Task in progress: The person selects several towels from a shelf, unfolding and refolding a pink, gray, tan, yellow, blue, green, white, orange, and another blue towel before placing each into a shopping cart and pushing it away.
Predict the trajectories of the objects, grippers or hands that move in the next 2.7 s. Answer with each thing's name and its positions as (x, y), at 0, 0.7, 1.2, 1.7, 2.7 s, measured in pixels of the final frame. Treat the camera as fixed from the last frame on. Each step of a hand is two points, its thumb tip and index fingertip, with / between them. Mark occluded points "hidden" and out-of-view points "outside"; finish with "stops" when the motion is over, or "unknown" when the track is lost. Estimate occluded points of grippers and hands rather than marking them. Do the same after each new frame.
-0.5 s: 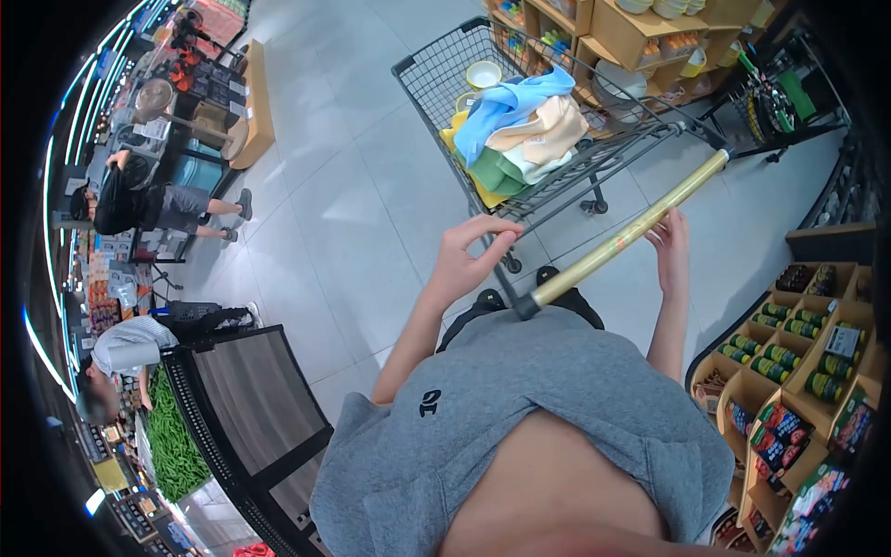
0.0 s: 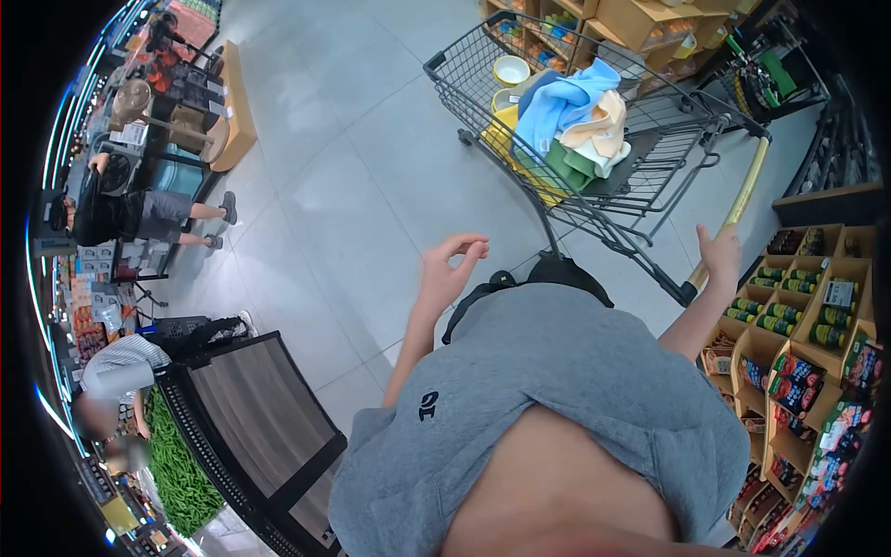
black wire shopping cart: (592, 142) (578, 113) (562, 78) (541, 72) (561, 116)
left hand: (480, 246)/(484, 240) (425, 144)/(430, 145) (367, 81)/(378, 79) (332, 36)/(350, 25) outside
right hand: (704, 229)/(730, 224) (489, 144)/(501, 132) (427, 91)/(435, 65) (442, 69)/(469, 54) (489, 76)/(485, 87)

